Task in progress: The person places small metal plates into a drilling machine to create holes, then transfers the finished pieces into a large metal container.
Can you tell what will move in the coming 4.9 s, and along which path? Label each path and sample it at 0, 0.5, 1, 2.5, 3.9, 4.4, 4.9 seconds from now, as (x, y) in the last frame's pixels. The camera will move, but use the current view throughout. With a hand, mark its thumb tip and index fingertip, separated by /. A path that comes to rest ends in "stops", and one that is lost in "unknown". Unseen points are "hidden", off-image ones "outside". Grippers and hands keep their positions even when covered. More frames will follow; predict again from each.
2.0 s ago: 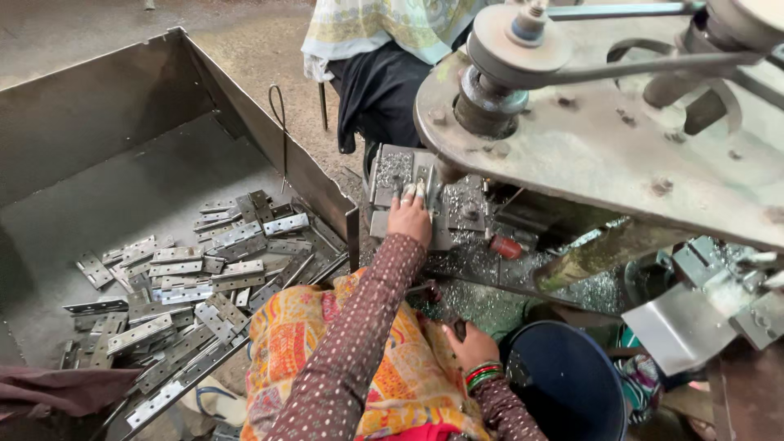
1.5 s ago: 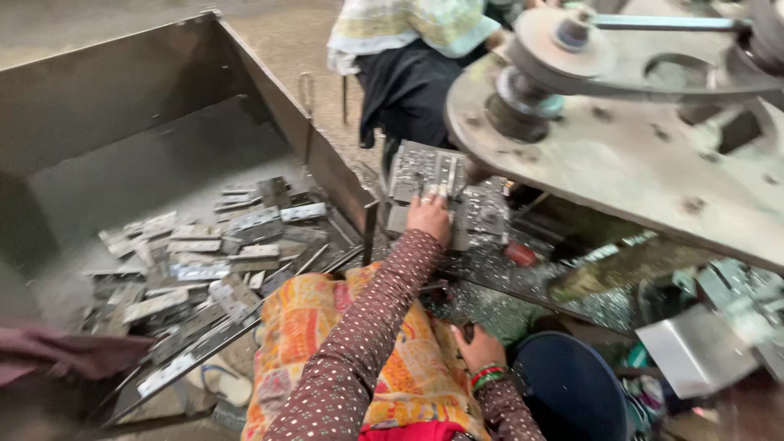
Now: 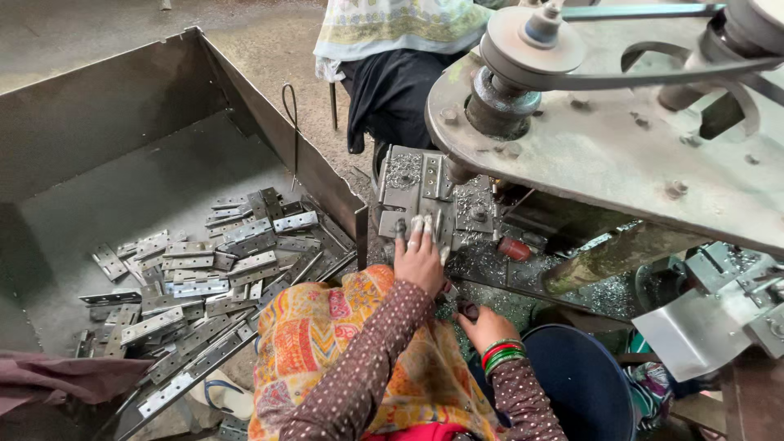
drill press feed lever: (467, 309) (470, 326) (466, 324) (467, 315) (468, 328) stops
steel hinge plate: (430, 228) (433, 206) (430, 205) (430, 181) (435, 206) (434, 195) (432, 184)
left hand: (436, 258)/(429, 241) (437, 233)/(432, 223) (434, 236)/(429, 226) (435, 212)/(433, 209) (439, 226)/(431, 216) (436, 220)/(432, 212) (432, 214)/(429, 207)
right hand: (456, 314)/(478, 318) (456, 324)/(477, 328) (455, 318)/(473, 325) (457, 316)/(474, 325) (453, 328)/(476, 337) (453, 327)/(467, 335) (450, 326)/(469, 334)

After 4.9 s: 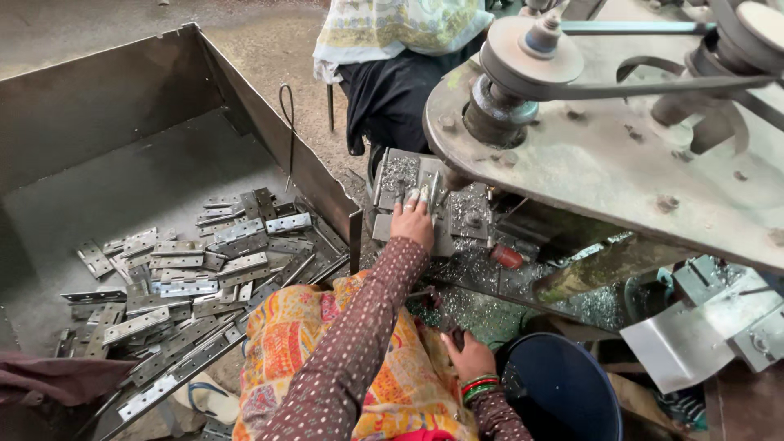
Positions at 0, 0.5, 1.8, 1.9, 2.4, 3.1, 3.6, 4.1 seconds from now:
drill press feed lever: (457, 337) (458, 340) (466, 317) stops
steel hinge plate: (429, 191) (428, 187) (436, 186) (436, 186) (436, 186) (434, 174) (434, 165) hidden
steel hinge plate: hidden hidden (335, 215) (385, 218) (425, 239) (428, 212) (431, 194) (431, 189)
left hand: (428, 221)/(426, 214) (434, 228)/(432, 225) (340, 233)/(324, 210) (389, 239)/(383, 221) (444, 259)/(426, 237) (433, 238)/(430, 224) (433, 228)/(430, 222) (433, 227)/(431, 220)
right hand: (443, 334)/(461, 343) (445, 336)/(464, 342) (452, 322)/(474, 328) (453, 321)/(474, 327) (453, 322)/(475, 328) (455, 328)/(472, 333) stops

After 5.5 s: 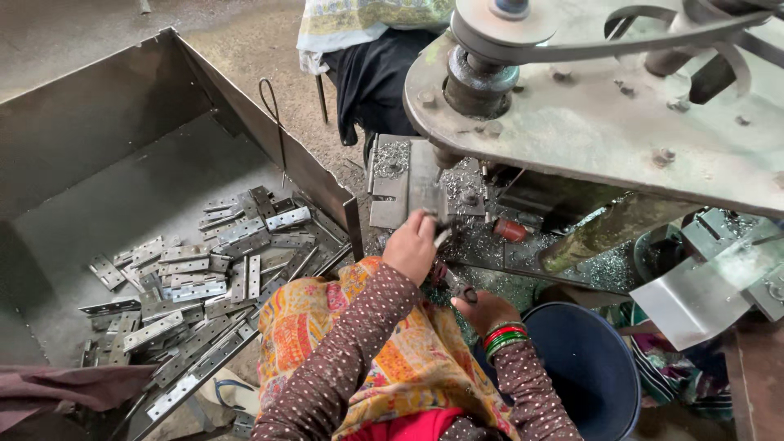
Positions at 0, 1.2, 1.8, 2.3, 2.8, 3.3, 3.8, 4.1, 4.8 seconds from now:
drill press feed lever: (468, 295) (467, 314) (467, 296) (469, 292) (475, 301) (471, 298) (468, 293) (467, 295) (468, 316)
steel hinge plate: (436, 229) (426, 197) (424, 183) (422, 168) (427, 165) (427, 165) (427, 165) (427, 165) (429, 155)
steel hinge plate: (246, 277) (246, 277) (246, 277) (246, 277) (246, 277) (244, 273) (403, 212) (413, 215) (426, 197)
left hand: (433, 238)/(438, 223) (427, 225)/(422, 219) (429, 209)/(427, 208) (428, 209)/(425, 204) (338, 221)/(332, 207) (250, 285)/(248, 284) (413, 240)/(414, 209) (427, 239)/(404, 214) (428, 227)/(425, 214)
right hand: (453, 298)/(467, 306) (453, 315)/(474, 316) (459, 301)/(479, 307) (459, 299)/(479, 306) (462, 304)/(480, 305) (457, 303)/(475, 308) (455, 300)/(478, 305) (455, 300)/(475, 304) (454, 315)/(474, 317)

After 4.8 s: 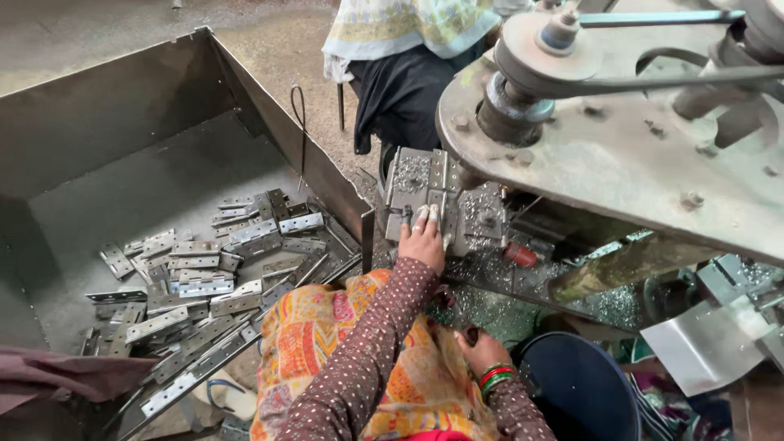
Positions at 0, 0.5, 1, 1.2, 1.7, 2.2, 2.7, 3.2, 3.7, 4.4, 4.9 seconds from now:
drill press feed lever: (470, 334) (467, 332) (471, 318) (467, 333) (463, 335) (472, 311) (473, 313) (472, 315) (474, 312) (466, 337) (464, 341)
steel hinge plate: (437, 212) (437, 204) (438, 204) (436, 190) (435, 177) (444, 244) (438, 220) (441, 210) (439, 212) (435, 201) (436, 193)
left hand: (437, 241)/(434, 228) (435, 236)/(432, 225) (436, 237)/(433, 228) (434, 224)/(432, 217) (436, 213)/(434, 207) (444, 265)/(441, 248) (438, 241)/(440, 222) (453, 234)/(436, 233) (455, 235)/(438, 238) (442, 230)/(434, 230) (437, 228)/(432, 223)
right hand: (456, 332)/(476, 336) (455, 332)/(476, 338) (460, 319)/(478, 329) (453, 333)/(473, 339) (450, 334)/(470, 338) (459, 314)/(480, 322) (458, 319)/(480, 330) (461, 319)/(479, 330) (461, 319)/(480, 327) (453, 336)/(470, 340) (453, 336)/(475, 337)

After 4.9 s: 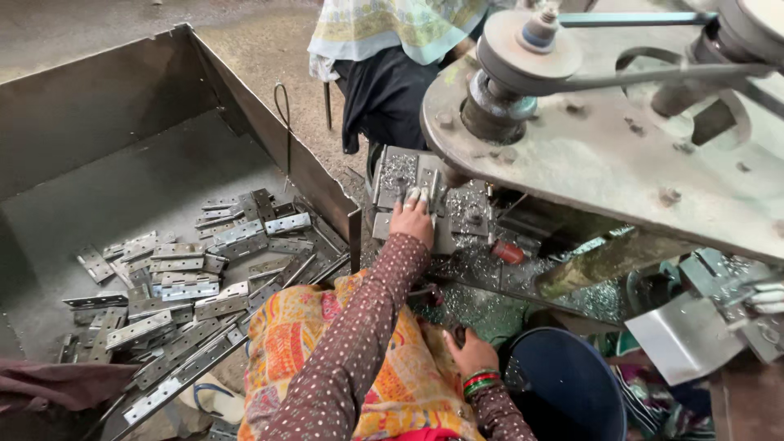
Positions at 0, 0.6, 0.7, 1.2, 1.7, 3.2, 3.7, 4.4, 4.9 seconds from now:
drill press feed lever: (458, 334) (463, 332) (469, 323) (487, 309) (482, 311) (472, 308) (469, 309) (460, 339) (471, 307)
steel hinge plate: (428, 187) (431, 179) (431, 179) (431, 179) (431, 179) (435, 165) (434, 157) hidden hidden
steel hinge plate: hidden hidden hidden (186, 260) (245, 264) (432, 203) (433, 191) (430, 180) (447, 247)
left hand: (430, 223)/(424, 218) (424, 228)/(421, 219) (383, 233)/(381, 215) (222, 267)/(184, 251) (248, 274)/(247, 264) (435, 230)/(432, 220) (433, 220)/(429, 213) (433, 218)/(430, 213) (438, 268)/(436, 247)
right hand: (447, 330)/(469, 331) (451, 330)/(468, 333) (452, 323)/(473, 329) (463, 311)/(479, 317) (467, 313)/(487, 317) (461, 314)/(482, 324) (459, 316)/(481, 325) (445, 335)/(467, 340) (459, 314)/(478, 321)

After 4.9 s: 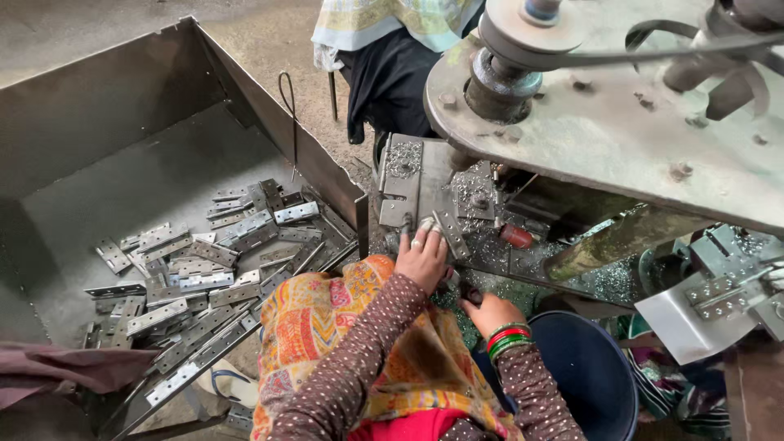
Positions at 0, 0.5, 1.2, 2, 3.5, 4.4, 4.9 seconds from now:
drill press feed lever: (473, 295) (471, 299) (468, 318) (467, 317) (485, 300) (474, 304) (474, 302)
steel hinge plate: (448, 235) (437, 205) (434, 198) (435, 187) (440, 171) stops
steel hinge plate: hidden hidden hidden hidden (204, 252) (359, 232) (434, 223)
left hand: (438, 255)/(436, 235) (437, 223)/(438, 204) (442, 209)/(431, 201) (441, 210)/(434, 203) (258, 260)/(209, 248) (355, 257)/(369, 239) (443, 253)/(433, 237)

